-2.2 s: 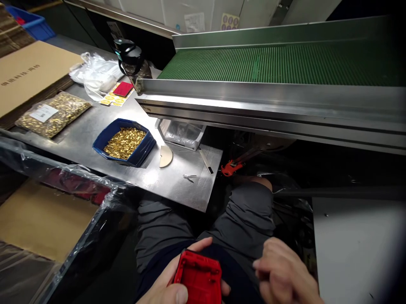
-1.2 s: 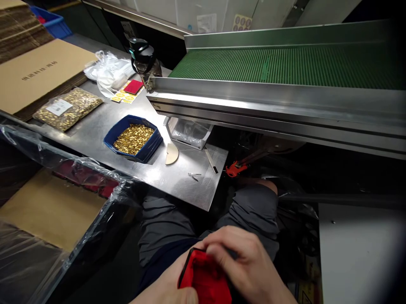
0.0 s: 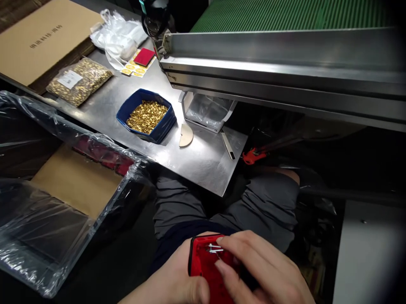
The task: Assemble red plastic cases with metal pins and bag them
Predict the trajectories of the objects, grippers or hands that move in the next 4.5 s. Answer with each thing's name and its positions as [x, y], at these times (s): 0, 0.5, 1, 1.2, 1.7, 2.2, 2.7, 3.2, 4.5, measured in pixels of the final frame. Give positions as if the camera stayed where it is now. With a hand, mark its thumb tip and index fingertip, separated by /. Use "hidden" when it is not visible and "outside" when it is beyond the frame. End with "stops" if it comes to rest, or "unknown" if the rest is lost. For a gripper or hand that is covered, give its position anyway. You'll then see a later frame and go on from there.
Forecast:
red plastic case with black rim: [211, 270] [208, 267] [211, 270] [214, 278] [223, 285] [213, 263] [214, 265] [217, 268] hidden
metal nail clipper: [216, 249] [210, 256] [214, 260] [216, 258] [242, 245] [217, 273] [215, 278] [217, 276] [209, 263]
left hand: [208, 298]/[233, 243] outside/[232, 253] outside/[233, 272] outside/[238, 286] [229, 291]/[240, 258] outside/[217, 226] outside/[221, 231] outside/[226, 234] unknown
right hand: [228, 264]/[220, 251] [221, 267]/[215, 251] [228, 271]/[218, 257] [230, 270]/[217, 261] [244, 253]/[240, 238] [222, 286]/[214, 271] [221, 288]/[208, 278] [227, 280]/[211, 284] [241, 277]/[221, 254]

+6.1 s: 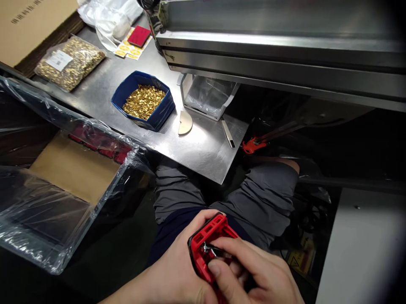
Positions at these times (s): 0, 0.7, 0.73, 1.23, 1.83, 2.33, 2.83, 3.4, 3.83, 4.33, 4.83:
red plastic case with black rim: [213, 247] [214, 248] [214, 248] [215, 252] [203, 263] [195, 250] [187, 195] [195, 191] [193, 197] [191, 201] [162, 233]
metal nail clipper: [211, 251] [209, 252] [209, 252] [229, 235] [222, 171] [218, 165] [202, 155] stops
left hand: outside/[224, 221] outside/[225, 221] outside/[225, 220] outside/[221, 216] [173, 295]/[222, 220] [161, 243]/[219, 207] [174, 180]/[184, 175] [168, 186]/[200, 169] [160, 234]/[193, 163] [144, 203]/[191, 164] [135, 217]/[168, 202]
right hand: [216, 267]/[209, 250] [218, 263]/[209, 253] [218, 264]/[209, 253] [235, 247]/[229, 236] [218, 174]/[220, 171] [214, 167]/[216, 165] [201, 186]/[200, 190] [190, 216]/[189, 202] [178, 230]/[182, 213] [185, 230]/[186, 220] [187, 154]/[189, 160]

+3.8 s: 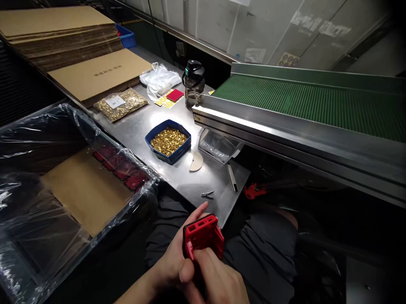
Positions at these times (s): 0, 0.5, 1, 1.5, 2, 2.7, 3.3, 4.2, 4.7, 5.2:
red plastic case with black rim: [203, 241] [202, 246] [165, 278] [154, 273] [222, 245] [195, 291] [195, 290] [193, 294] [192, 297] [194, 292]
beige half-round scraper: [197, 161] [197, 161] [197, 161] [193, 158] [226, 205] [230, 284] outside outside outside [198, 289]
left hand: [181, 276]/[204, 205] [170, 242]/[203, 206] [145, 253]/[175, 241] [135, 249]/[155, 232] [218, 299]/[211, 241] [194, 251]/[209, 235] [200, 239]/[216, 256] [200, 242]/[213, 265] stops
right hand: [185, 277]/[189, 257] [195, 277]/[193, 267] [197, 193]/[197, 198] [192, 163]/[197, 160] [225, 211]/[216, 214] outside/[233, 286] outside outside outside outside

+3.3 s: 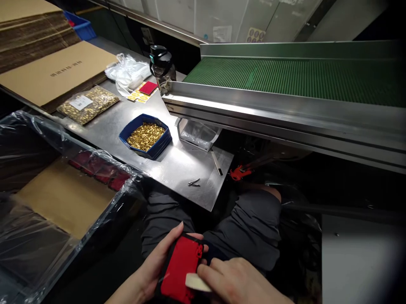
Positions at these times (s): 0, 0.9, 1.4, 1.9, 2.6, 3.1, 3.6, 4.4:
red plastic case with black rim: [181, 269] [181, 272] [181, 275] [181, 270] [180, 272] [180, 271] [179, 272] [181, 277]
beige half-round scraper: [199, 283] [187, 284] [189, 287] [184, 268] [185, 271] [186, 272] [190, 271] [184, 290]
left hand: [184, 224]/[201, 236] [185, 227]/[201, 244] [185, 228]/[201, 243] [185, 227]/[200, 244] [183, 226]/[197, 243] [184, 228]/[197, 243] [182, 228]/[195, 243] [186, 230]/[199, 248]
right hand: [208, 298]/[202, 281] [193, 299]/[200, 294] [197, 298]/[199, 294] [191, 282]/[197, 282] [191, 283]/[198, 285] [191, 283]/[197, 285] [194, 281]/[196, 283] [195, 293]/[204, 295]

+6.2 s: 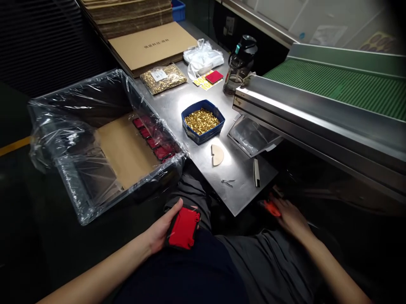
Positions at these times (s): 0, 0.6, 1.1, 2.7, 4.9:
red plastic case with black rim: [184, 228] [184, 227] [200, 228] [224, 180] [259, 182]
orange air blow gun: [272, 208] [217, 254] [235, 230] [283, 194] [283, 194]
left hand: [183, 199]/[196, 209] [185, 203]/[195, 211] [199, 250]/[211, 204] [232, 162]/[227, 165] [303, 235]/[277, 236]
right hand: [278, 213]/[268, 198] [227, 265]/[230, 260] [244, 244]/[255, 250] [269, 184]/[263, 179] [301, 238]/[297, 236]

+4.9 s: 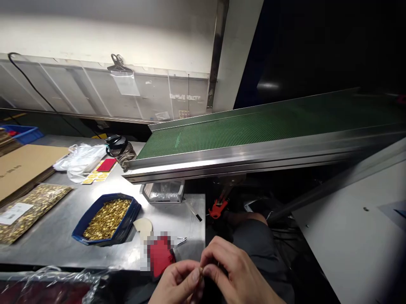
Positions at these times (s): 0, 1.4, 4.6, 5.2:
right hand: [209, 267]/[204, 270] [316, 174]/[305, 182] unknown

